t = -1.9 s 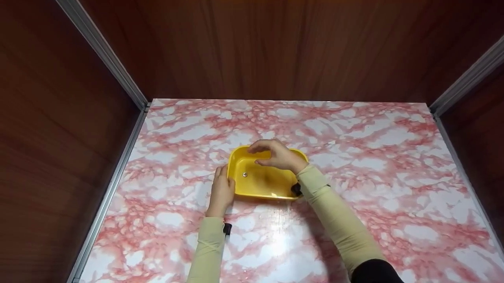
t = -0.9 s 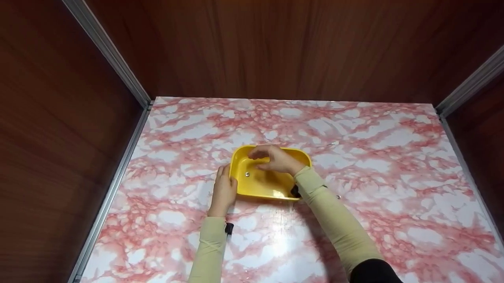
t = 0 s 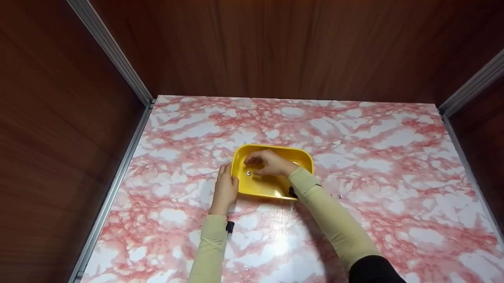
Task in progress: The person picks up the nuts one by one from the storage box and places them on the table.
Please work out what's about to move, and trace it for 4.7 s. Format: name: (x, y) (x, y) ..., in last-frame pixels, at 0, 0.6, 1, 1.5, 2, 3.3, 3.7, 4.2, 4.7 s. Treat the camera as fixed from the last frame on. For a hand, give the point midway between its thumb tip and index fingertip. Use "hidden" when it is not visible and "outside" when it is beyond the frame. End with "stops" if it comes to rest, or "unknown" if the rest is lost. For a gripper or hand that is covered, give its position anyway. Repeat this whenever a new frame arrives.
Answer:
small silver metal nut: (249, 173) (249, 173) (249, 174) (251, 177) (251, 177) (251, 175) (252, 171) (252, 168) (256, 165)

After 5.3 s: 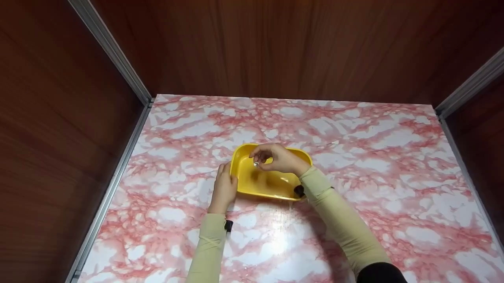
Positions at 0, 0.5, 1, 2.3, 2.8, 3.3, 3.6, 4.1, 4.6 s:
small silver metal nut: (256, 164) (260, 161) (266, 159) (283, 158) (289, 158) (297, 159) (303, 160) (311, 162) (319, 167)
right hand: (259, 160) (262, 158) (268, 155) (285, 153) (291, 153) (301, 154) (305, 155) (314, 158) (322, 162)

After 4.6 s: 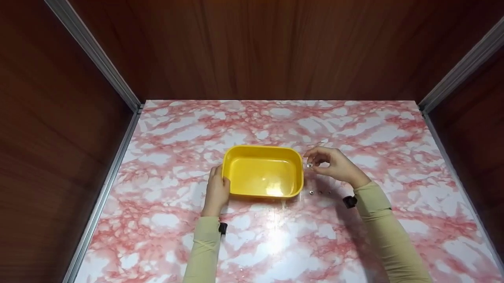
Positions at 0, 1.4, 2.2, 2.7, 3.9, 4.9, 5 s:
small silver metal nut: (309, 165) (334, 180) (338, 188) (336, 193) stops
right hand: (312, 160) (336, 173) (342, 182) (340, 185) (340, 187) (341, 180) (341, 180)

